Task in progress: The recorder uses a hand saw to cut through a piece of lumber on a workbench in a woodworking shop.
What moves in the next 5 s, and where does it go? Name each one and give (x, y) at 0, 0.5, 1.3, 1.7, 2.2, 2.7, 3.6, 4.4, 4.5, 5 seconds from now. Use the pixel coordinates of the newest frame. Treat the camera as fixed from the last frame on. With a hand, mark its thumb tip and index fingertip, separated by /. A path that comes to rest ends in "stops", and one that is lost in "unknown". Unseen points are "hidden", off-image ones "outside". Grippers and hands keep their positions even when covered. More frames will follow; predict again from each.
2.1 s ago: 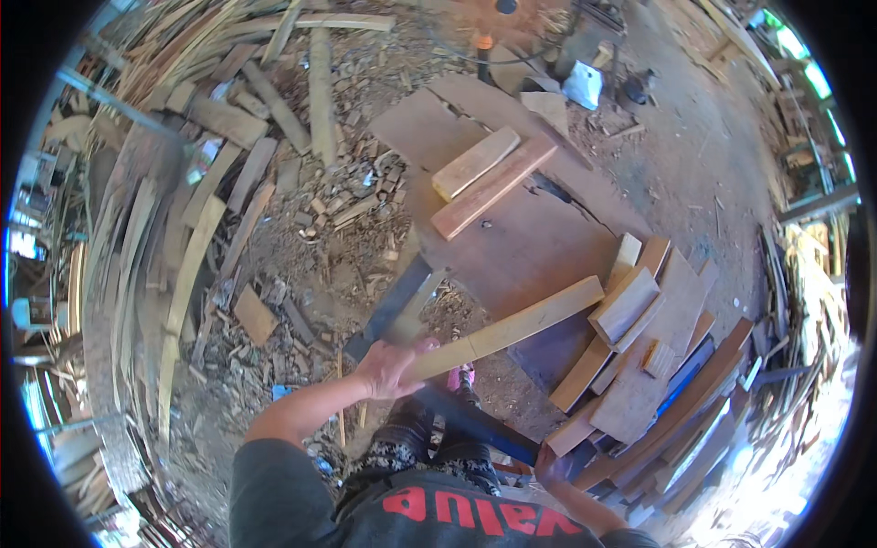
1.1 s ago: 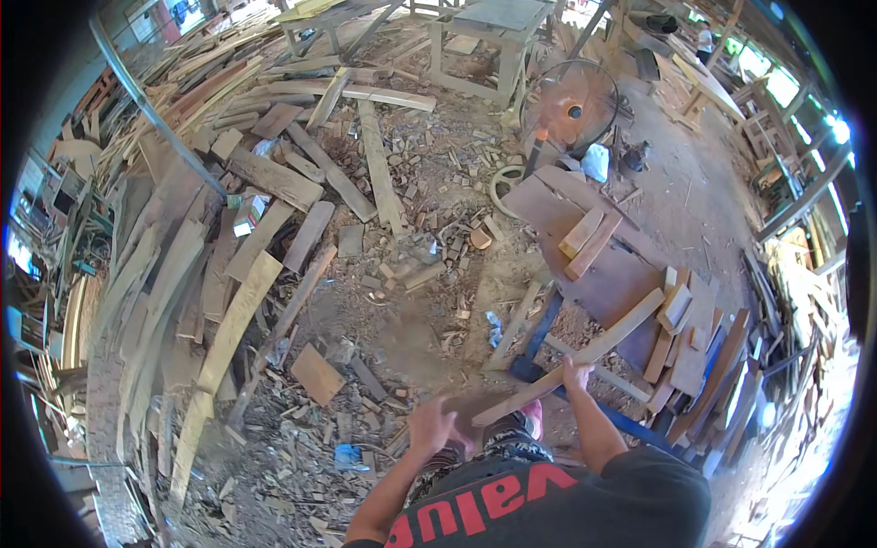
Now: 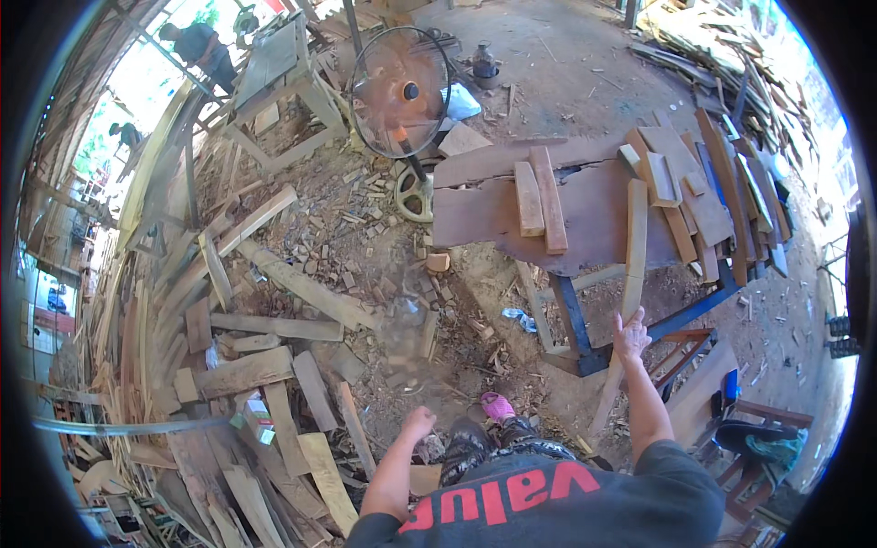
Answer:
orange pedestal fan with wire guard: (406, 93) (406, 93) (408, 91) (403, 105) (401, 112) (411, 102) stops
left hand: (433, 415)/(428, 413) (411, 269)/(409, 269) (384, 161)/(378, 164) (357, 166)/(352, 169) (351, 164)/(350, 165) (366, 167)/(361, 166) (377, 237)/(378, 237) (514, 380)/(513, 374) (518, 392)/(517, 388) (494, 418)/(493, 418)
right hand: (616, 314)/(641, 307) (652, 314)/(656, 317) (622, 373)/(624, 385) (629, 363)/(631, 372) (621, 382)/(625, 391) (596, 395)/(600, 403) (602, 412)/(606, 414) (619, 421)/(620, 424) (616, 428)/(617, 431) (632, 419)/(635, 418)

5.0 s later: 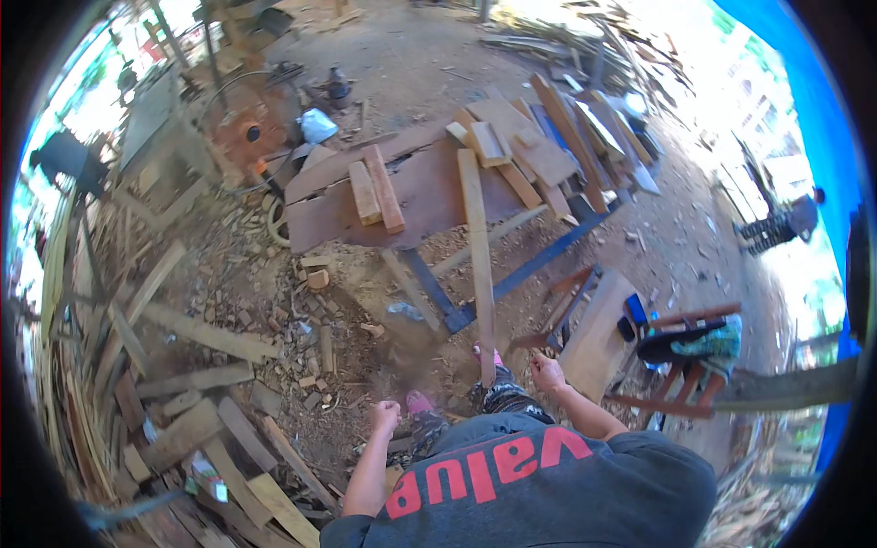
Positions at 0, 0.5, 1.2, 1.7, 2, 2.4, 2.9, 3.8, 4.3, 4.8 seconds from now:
long pale tapered wooden plank: (481, 260) (481, 260) (468, 254) (432, 242) (371, 125) (431, 176) (430, 189) (434, 183) (433, 192) (431, 190)
narrow-bladed hand saw: hidden hidden hidden hidden hidden hidden (570, 168) (465, 165) (446, 175) (448, 180)
long reddish wood block: (384, 189) (384, 189) (384, 189) (384, 189) (384, 189) (384, 189) (384, 189) (384, 189) (384, 189) (360, 190)
short pale wood block: (364, 192) (364, 192) (364, 192) (364, 192) (364, 192) (364, 192) (364, 192) (364, 192) (364, 192) (339, 188)
left hand: (398, 403)/(397, 403) (468, 368)/(455, 369) (487, 346)/(469, 354) (407, 316)/(382, 299) (439, 172)/(406, 163) (451, 206)/(432, 204) (436, 207)/(422, 203) (423, 184)/(419, 193) (420, 190)/(414, 194) (369, 226)/(332, 196)
right hand: (531, 365)/(534, 364) (530, 303)/(529, 301) (511, 285)/(493, 268) (441, 247)/(424, 224) (410, 161)/(413, 150) (462, 158)/(465, 150) (572, 174)/(580, 174) (490, 181)/(492, 178) (471, 190)/(472, 186) (472, 195)/(474, 193)

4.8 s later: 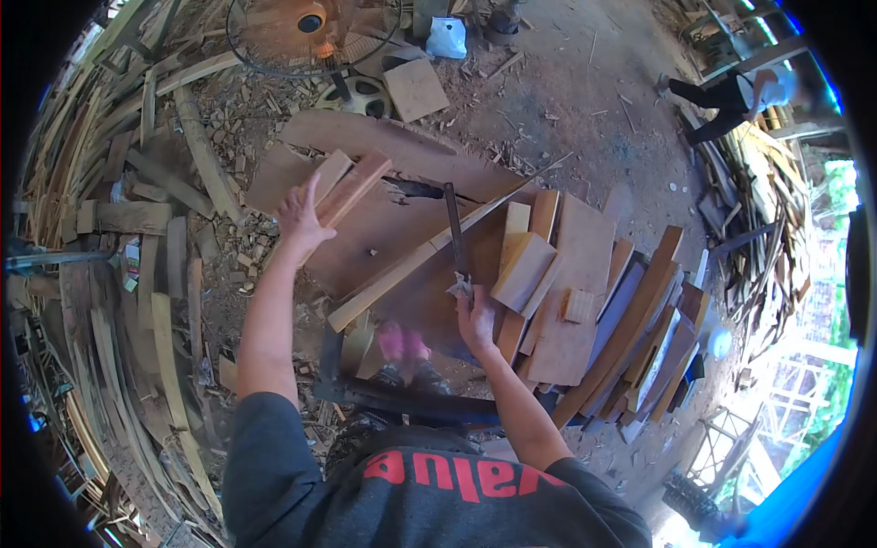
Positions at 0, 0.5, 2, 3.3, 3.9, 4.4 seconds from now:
narrow-bladed hand saw: (459, 255) (462, 255) (414, 263) (415, 249) (419, 274) (413, 249)
long reddish wood block: (348, 195) (326, 210) stops
short pale wood block: (326, 175) (306, 194) stops
left hand: (335, 233)/(320, 174) (421, 275)/(400, 236) (384, 238)/(379, 243) stops
right hand: (463, 296)/(468, 294) (464, 295)/(469, 295) (425, 297)/(431, 294) (429, 291)/(433, 287) (428, 302)/(432, 300) (426, 290)/(430, 284)

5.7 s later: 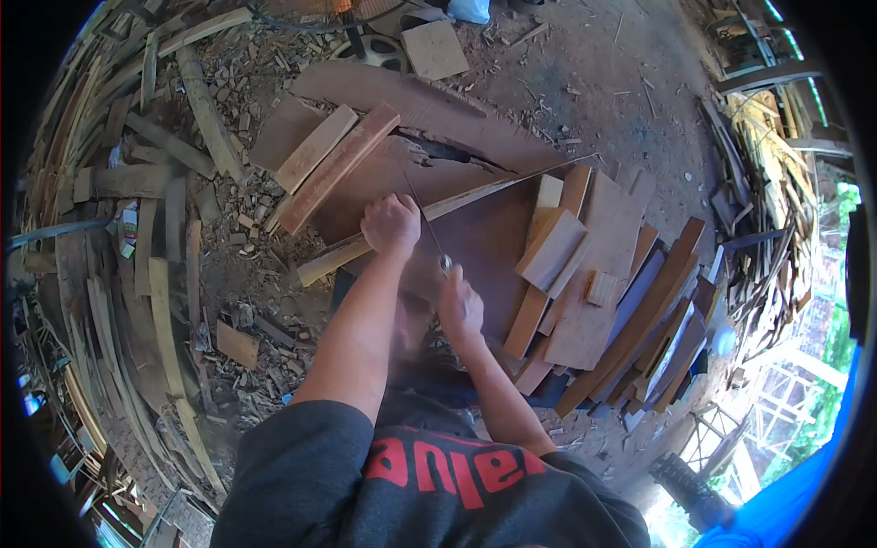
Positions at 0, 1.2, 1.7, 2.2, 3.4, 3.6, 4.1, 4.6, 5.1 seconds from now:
narrow-bladed hand saw: (437, 245) (436, 237) (438, 254) (440, 232) (443, 242) (432, 217) (434, 243) (437, 243) (436, 218)
right hand: (449, 282)/(456, 278) (445, 271)/(450, 269) (446, 283)/(453, 281) (451, 269)/(456, 267) (453, 275)/(457, 269) (446, 259)/(451, 251) (445, 275)/(450, 273) (448, 275)/(451, 271) (445, 259)/(450, 253)

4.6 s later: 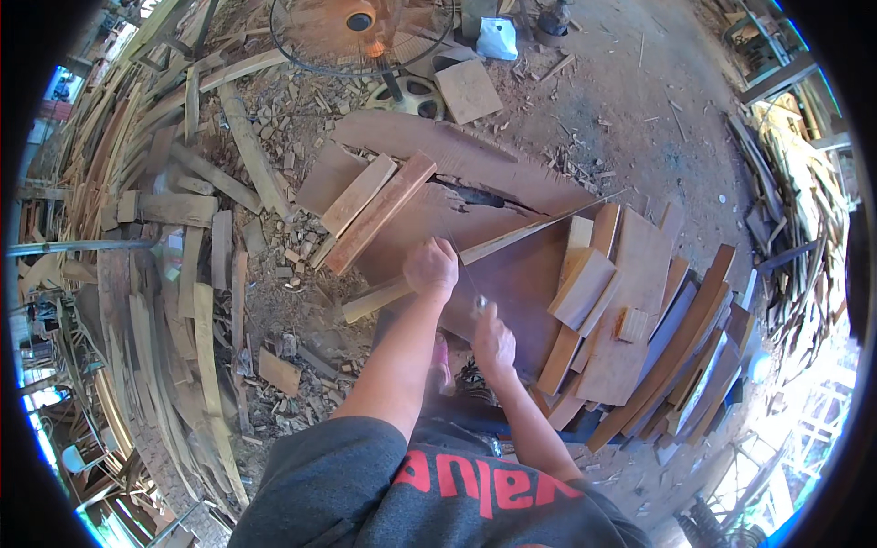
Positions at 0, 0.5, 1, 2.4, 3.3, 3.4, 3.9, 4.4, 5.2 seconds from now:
narrow-bladed hand saw: (473, 285) (472, 261) (470, 261) (473, 289) (474, 282) (471, 254) (468, 280) (471, 296) (469, 294)
left hand: (438, 240)/(437, 254) (444, 239)/(442, 252) (444, 240)/(440, 253) (439, 241)/(437, 253) (442, 242)/(436, 251) (450, 242)/(442, 248) (440, 243)/(425, 228) stops
right hand: (482, 316)/(485, 312) (480, 300)/(485, 294) (480, 298)/(484, 294) (483, 322)/(488, 319) (481, 317)/(488, 313) (480, 296)/(487, 292) (481, 315)/(488, 312) (478, 327)/(487, 324) (480, 327)/(485, 323)

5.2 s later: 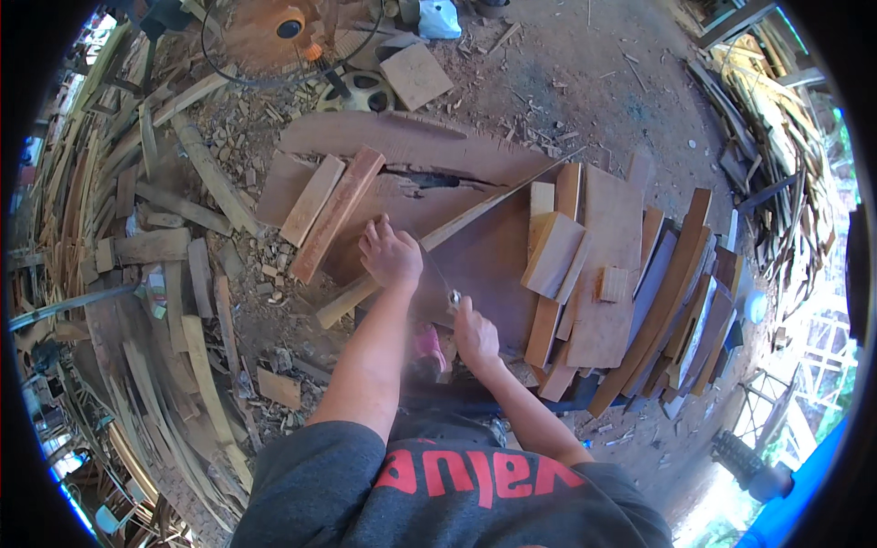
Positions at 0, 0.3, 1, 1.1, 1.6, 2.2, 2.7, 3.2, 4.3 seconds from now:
narrow-bladed hand saw: (443, 278) (436, 261) (436, 245) (438, 263) (443, 278) (435, 242) (438, 262) (440, 276) (439, 276)
right hand: (459, 310)/(464, 305) (453, 292)/(459, 289) (451, 281)/(458, 278) (451, 292)/(458, 288) (456, 304)/(462, 301) (450, 280)/(455, 275) (456, 298)/(462, 295) (457, 307)/(465, 304) (456, 306)/(460, 302)

